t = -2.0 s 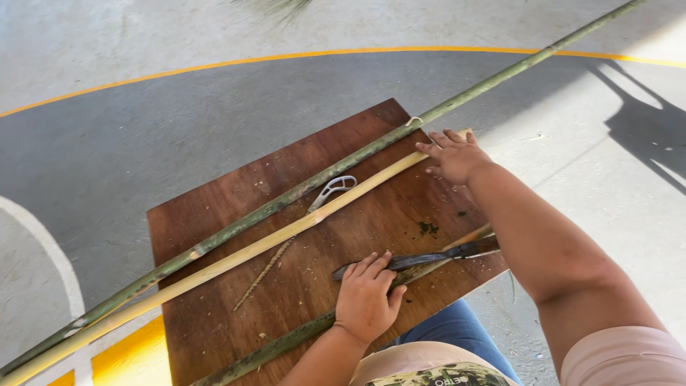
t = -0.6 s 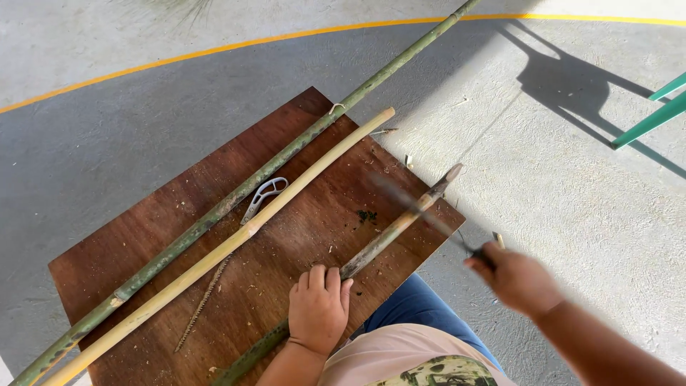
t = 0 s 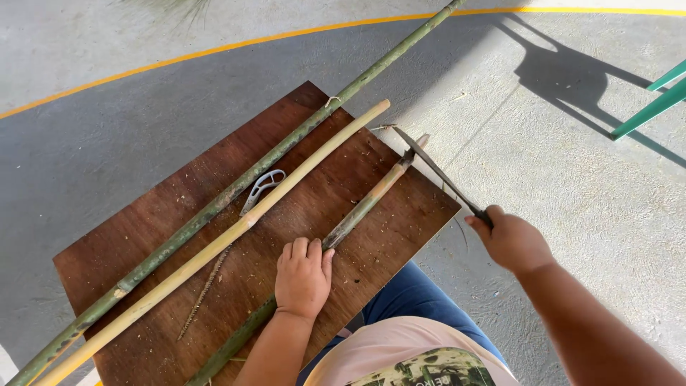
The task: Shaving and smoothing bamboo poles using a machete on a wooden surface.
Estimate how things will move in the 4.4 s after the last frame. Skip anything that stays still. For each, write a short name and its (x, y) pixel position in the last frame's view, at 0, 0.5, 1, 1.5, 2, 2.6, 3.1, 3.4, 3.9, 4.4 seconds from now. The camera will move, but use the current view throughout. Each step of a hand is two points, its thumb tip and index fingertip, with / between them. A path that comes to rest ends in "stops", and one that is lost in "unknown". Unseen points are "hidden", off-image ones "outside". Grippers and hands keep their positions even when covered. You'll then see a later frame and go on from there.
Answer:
machete: (445, 178) (435, 182) (438, 187) (446, 170) (435, 172) (383, 207) (382, 160) (401, 157) (403, 153) (353, 206)
green bamboo pole with pointed tip: (325, 244) (310, 257) (296, 281) (306, 263) (308, 255) (298, 254) (292, 245) stops
left hand: (332, 252)/(319, 245) (322, 256)/(313, 239) (276, 313)/(263, 303) (285, 308)/(257, 298) (281, 296)/(250, 295) (271, 318)/(256, 315) (279, 296)/(267, 296) (280, 288)/(268, 289) stops
right hand: (467, 224)/(487, 235) (462, 223)/(485, 228) (467, 234)/(487, 240) (466, 234)/(474, 218) (462, 228)/(469, 211) (429, 244)/(444, 226) (435, 198)/(438, 191) (459, 186)/(455, 180) (450, 193)/(440, 189) (428, 223)/(417, 213)

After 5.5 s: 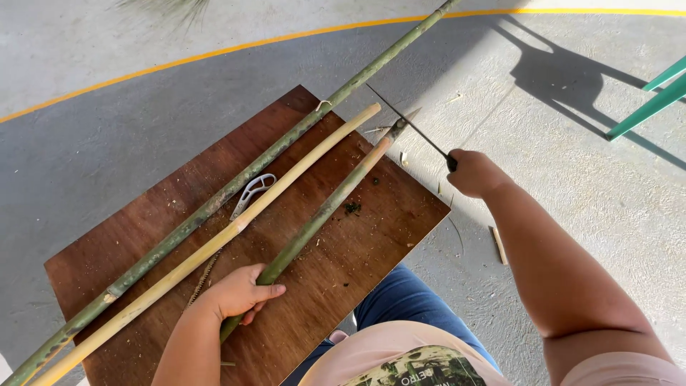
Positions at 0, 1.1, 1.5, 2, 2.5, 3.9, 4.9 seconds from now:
machete: (415, 129) (330, 186) (361, 164) (393, 121) (361, 173) (372, 135) (363, 138)
green bamboo pole with pointed tip: (287, 255) (266, 242) (278, 242) (278, 245) (278, 247) (269, 242) (270, 246)
left hand: (286, 291)/(274, 292) (269, 270)/(252, 282) (274, 278)/(256, 283) (275, 278)/(265, 273) (278, 276)/(269, 278) (266, 269)/(256, 272) (270, 274)/(258, 276)
right hand: (455, 172)/(453, 166) (381, 214)/(394, 212) (424, 187)/(414, 177) (436, 170)/(423, 158) (417, 195)/(420, 191) (420, 160)/(413, 155) (412, 165)/(406, 159)

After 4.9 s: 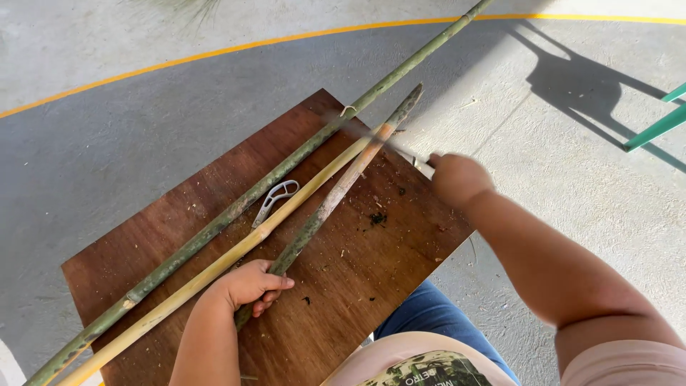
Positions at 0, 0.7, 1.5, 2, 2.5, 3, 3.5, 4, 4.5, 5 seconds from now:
machete: (388, 143) (349, 187) (409, 126) (359, 206) (395, 141) (421, 117) (406, 178) (427, 209) (434, 183) (475, 171)
green bamboo pole with pointed tip: (289, 253) (278, 255) (288, 263) (294, 264) (291, 271) (307, 251) (335, 238) (351, 242) stops
left hand: (290, 282)/(276, 285) (282, 279)/(268, 283) (292, 291)/(277, 296) (294, 291)/(287, 294) (294, 288)/(285, 291) (329, 251)/(304, 251) (365, 227)/(340, 228) (375, 232)/(355, 226) stops
right hand: (439, 173)/(432, 165) (413, 205)/(406, 201) (457, 174)/(453, 168) (438, 209)/(427, 203) (449, 181)/(443, 173) (468, 168)/(470, 164) (430, 207)/(454, 218) (474, 222)/(494, 233) (473, 209)/(488, 224) (479, 218)/(509, 217)

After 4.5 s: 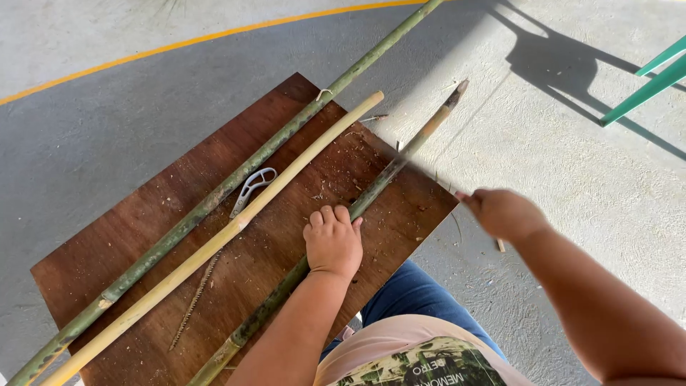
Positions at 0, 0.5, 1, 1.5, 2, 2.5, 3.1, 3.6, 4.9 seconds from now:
machete: (420, 169) (461, 156) (429, 196) (451, 168) (415, 212) (451, 173) (456, 162) (448, 160) (434, 146)
left hand: (359, 219)/(340, 217) (361, 218)/(342, 214) (361, 221)/(342, 221) (359, 235)/(357, 219) (356, 233)/(357, 220) (353, 230)/(352, 217) (355, 236)/(355, 219) (353, 237)/(351, 220) (314, 279)/(298, 283)
right hand: (460, 194)/(476, 209) (466, 204)/(496, 202) (489, 226)/(478, 220) (500, 221)/(496, 210) (479, 242)/(471, 238) (502, 224)/(496, 214) (504, 217)/(491, 206) (501, 203)/(494, 195) (483, 195)/(476, 187)

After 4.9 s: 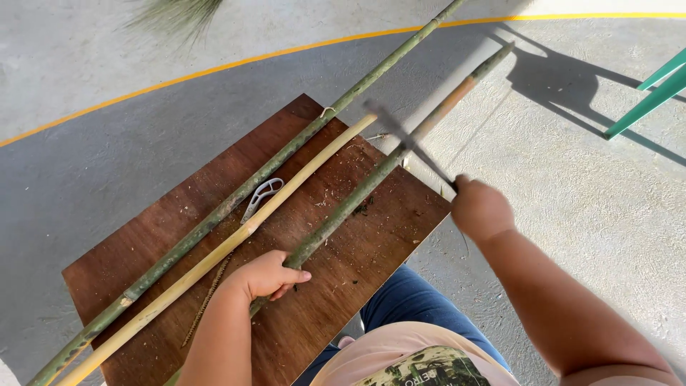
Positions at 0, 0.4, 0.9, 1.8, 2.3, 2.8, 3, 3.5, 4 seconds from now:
machete: (418, 151) (411, 169) (411, 182) (417, 164) (433, 143) (471, 86) (424, 121) (451, 104) (382, 162)
green bamboo pole with pointed tip: (327, 228) (329, 228) (327, 223) (326, 224) (324, 226) (321, 225) (322, 226) (317, 229) (309, 227)
left hand: (308, 277)/(293, 281) (307, 275)/(294, 278) (305, 272)/(295, 271) (306, 269)/(296, 269) (306, 269)/(297, 269) (304, 271)/(295, 271) (304, 270)/(295, 270) (302, 270)/(291, 271) (298, 254)/(281, 267)
right hand: (465, 195)/(459, 188) (465, 201)/(457, 194) (468, 203)/(467, 203) (471, 194)/(462, 190) (477, 172)/(472, 167) (503, 133)/(499, 128) (478, 151)/(472, 145) (469, 164)/(466, 160) (429, 195)/(430, 188)

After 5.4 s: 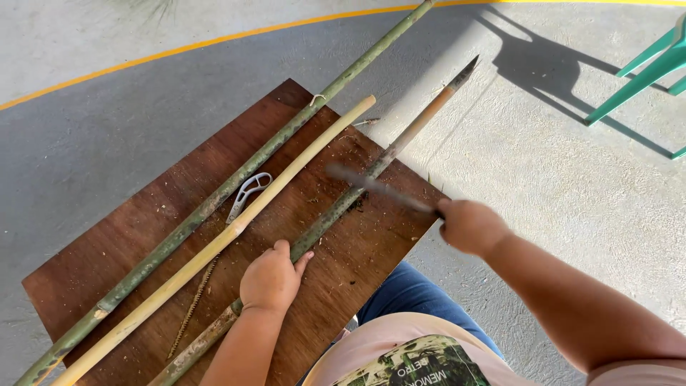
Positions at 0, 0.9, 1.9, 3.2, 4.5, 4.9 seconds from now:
machete: (390, 193) (398, 179) (502, 161) (480, 152) (386, 240) (423, 174)
green bamboo pole with pointed tip: (311, 236) (303, 234) (321, 254) (388, 239) (375, 203) (375, 201)
left hand: (309, 252)/(284, 257) (301, 247)/(284, 265) (348, 256)/(323, 256) (321, 308)/(304, 293) (335, 257)/(322, 238) (335, 259)/(321, 240)
right hand: (455, 214)/(450, 201) (460, 207)/(451, 198) (525, 221)/(532, 217) (475, 178)/(477, 162) (437, 247)/(458, 247) (452, 209)/(473, 219)

